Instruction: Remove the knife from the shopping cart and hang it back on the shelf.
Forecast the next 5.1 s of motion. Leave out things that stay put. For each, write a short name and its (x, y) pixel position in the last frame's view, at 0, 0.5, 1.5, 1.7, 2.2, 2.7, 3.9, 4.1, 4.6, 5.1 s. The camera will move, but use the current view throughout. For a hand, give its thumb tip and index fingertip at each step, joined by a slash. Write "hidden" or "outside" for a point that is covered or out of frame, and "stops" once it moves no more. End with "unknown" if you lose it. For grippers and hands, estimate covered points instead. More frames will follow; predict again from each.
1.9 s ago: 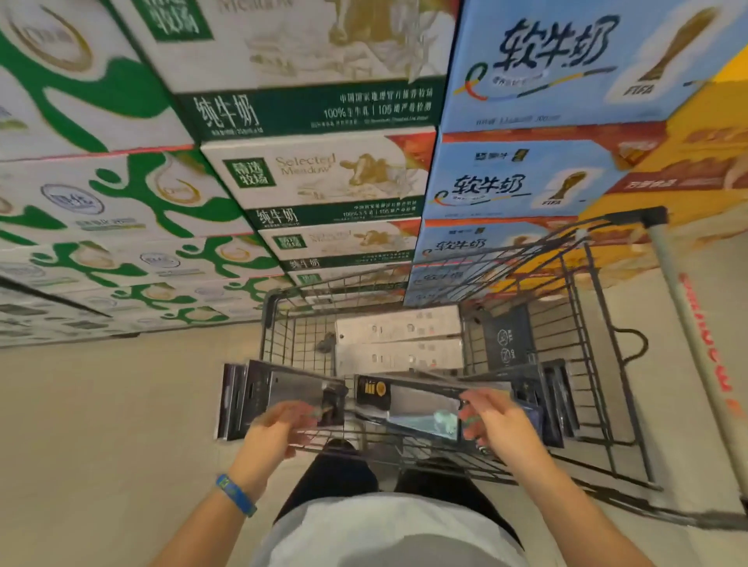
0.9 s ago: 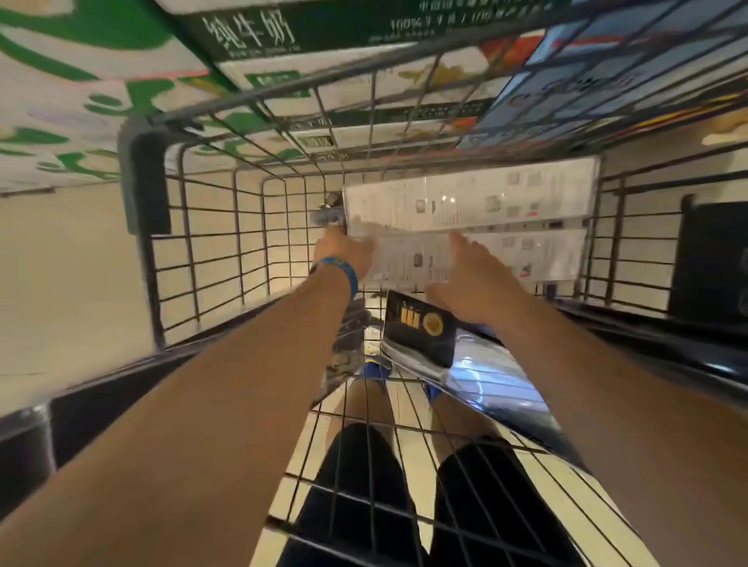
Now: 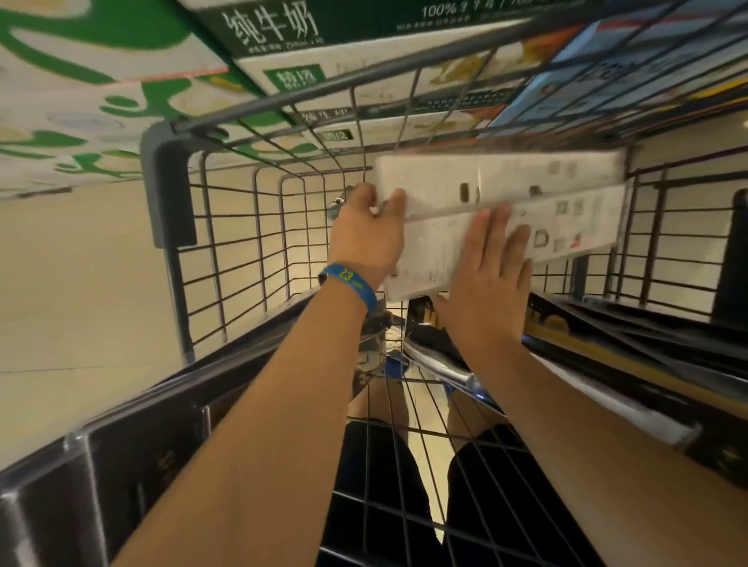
wood-handled knife in white and yellow pack: (497, 178) (499, 195) hidden hidden hidden hidden hidden hidden hidden hidden
wood-handled knife in white and yellow pack: (503, 240) (548, 188) hidden hidden hidden hidden hidden hidden hidden hidden
left hand: (386, 190)/(388, 207) (552, 100)/(539, 200) unknown
right hand: (435, 285)/(497, 209) (557, 240)/(575, 159) unknown

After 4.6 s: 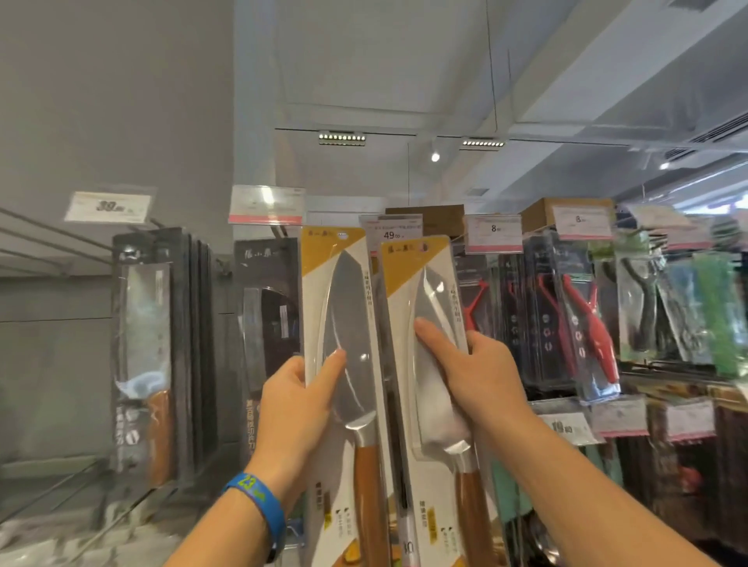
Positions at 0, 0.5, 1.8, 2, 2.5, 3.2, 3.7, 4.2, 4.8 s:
wood-handled knife in white and yellow pack: (347, 403) (345, 404) (325, 385) (352, 370) (379, 362) (382, 367) (373, 364) (362, 366) (400, 348)
wood-handled knife in white and yellow pack: (438, 409) (457, 393) (453, 355) (467, 334) (474, 335) (470, 338) (479, 340) (472, 340) (460, 344)
price tag holder marked 49: (397, 230) (397, 230) (377, 215) (392, 196) stops
left hand: (338, 351)/(329, 386) (337, 348)/(330, 399) (326, 333)/(294, 381) (348, 315)/(328, 359) (375, 302)/(355, 340) (383, 299)/(361, 335) (368, 296)/(351, 334) (366, 296)/(346, 331) (391, 291)/(356, 278)
right hand: (424, 321)/(437, 340) (432, 304)/(454, 312) (423, 260)/(441, 271) (428, 241)/(447, 256) (438, 241)/(449, 255) (441, 242)/(445, 259) (445, 251)/(452, 261) (442, 251)/(449, 258) (431, 259)/(437, 270)

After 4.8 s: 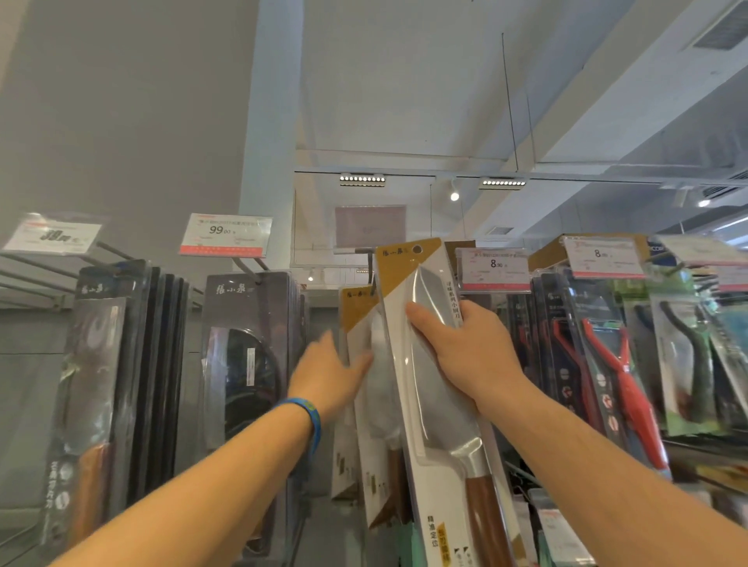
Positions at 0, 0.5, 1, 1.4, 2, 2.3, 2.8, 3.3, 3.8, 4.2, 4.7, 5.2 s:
wood-handled knife in white and yellow pack: (376, 409) (356, 421) (356, 421) (356, 421) (356, 421) (356, 421) (356, 421) (356, 421) hidden hidden hidden hidden
wood-handled knife in white and yellow pack: (446, 409) (427, 416) (401, 417) (372, 425) (379, 423) (377, 427) (376, 423) (378, 423) (369, 415) (369, 415) hidden hidden
price tag holder marked 49: (370, 226) (374, 229) (370, 231) (369, 232) (372, 234) (374, 231) (374, 238) (371, 242) (378, 272) hidden hidden hidden
left hand: (372, 337)/(336, 320) (356, 232)/(346, 234) (352, 234)/(347, 238) (353, 235)/(347, 241) (359, 239)/(346, 246) (368, 237)/(356, 234) (365, 244)/(359, 240) (361, 241)/(346, 254) (333, 325)/(340, 307) outside unknown
right hand: (412, 301)/(423, 314) (407, 307)/(409, 336) (389, 334)/(399, 345) (378, 399)/(380, 370) (377, 348)/(389, 353) (374, 353)/(387, 360) (371, 346)/(383, 356) (377, 358)/(395, 370) (397, 386)/(394, 396) outside unknown

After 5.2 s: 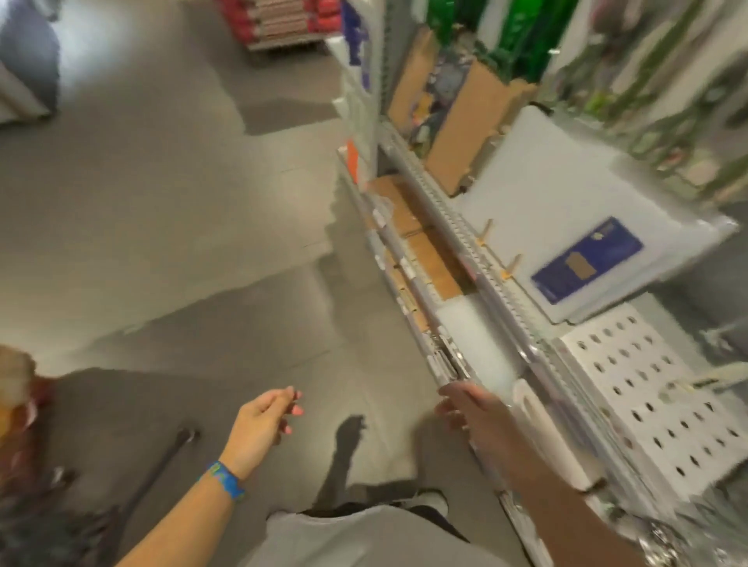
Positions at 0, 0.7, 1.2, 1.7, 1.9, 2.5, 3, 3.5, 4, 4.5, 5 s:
left hand: (282, 398)/(293, 407) outside outside outside outside outside outside outside outside unknown
right hand: (439, 392)/(430, 398) (29, 460)/(32, 475) outside outside outside outside outside outside unknown

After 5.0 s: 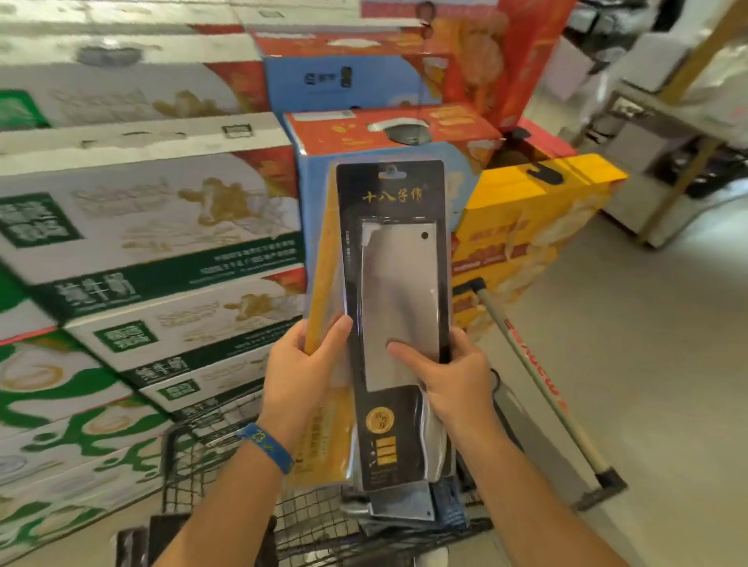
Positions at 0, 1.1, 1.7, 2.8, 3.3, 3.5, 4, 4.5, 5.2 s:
steel cleaver in black pack: (397, 327) outside hidden hidden hidden hidden hidden hidden hidden
steel cleaver in yellow pack: (327, 333) outside hidden hidden hidden hidden hidden hidden hidden
left hand: (353, 320)/(346, 336) outside unknown

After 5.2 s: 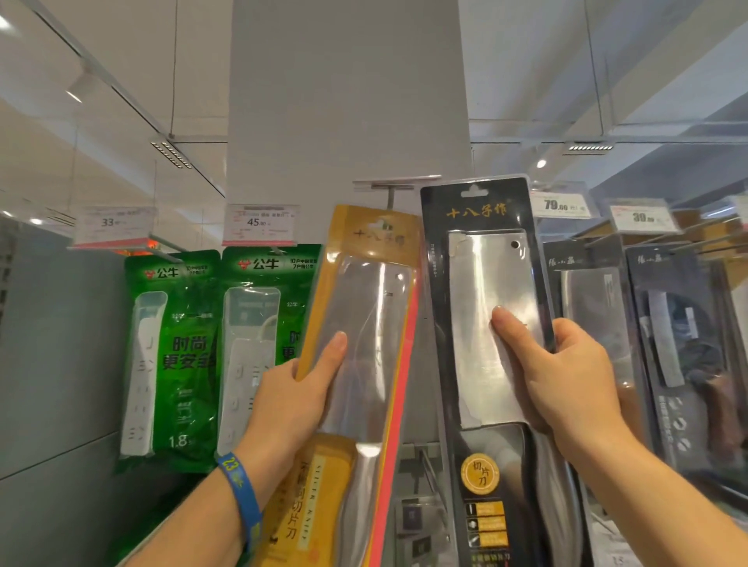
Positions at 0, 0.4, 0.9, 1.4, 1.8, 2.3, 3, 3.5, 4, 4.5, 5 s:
steel cleaver in black pack: (500, 374) (481, 361) (475, 354) (478, 362) (475, 366) (488, 378) (446, 395) (420, 399) (411, 396) (415, 389) (395, 390)
steel cleaver in yellow pack: (348, 392) (344, 411) (348, 380) (350, 382) (349, 388) (373, 394) (371, 367) (392, 409) (392, 409) (392, 409) hidden
price tag holder marked 89: (396, 180) (396, 180) (396, 180) (396, 180) (396, 180) (396, 180) (396, 180) (427, 185) (434, 181) (433, 189) (433, 198)
left hand: (347, 339)/(345, 375) (346, 362)/(341, 400) (353, 331)/(337, 380) (351, 337)/(338, 379) (364, 336)/(344, 374) (371, 321)/(369, 357) (363, 341)/(345, 322) (386, 186)/(388, 180) (395, 186)/(388, 180) (395, 186)/(386, 183) (392, 198)/(389, 181)
right hand: (500, 309)/(537, 358) (487, 296)/(520, 344) (480, 290)/(520, 343) (488, 296)/(523, 348) (481, 299)/(519, 352) (496, 311)/(534, 357) (454, 337)/(479, 370) (417, 347)/(444, 332) (410, 316)/(434, 328) (411, 316)/(435, 335) (392, 319)/(420, 324)

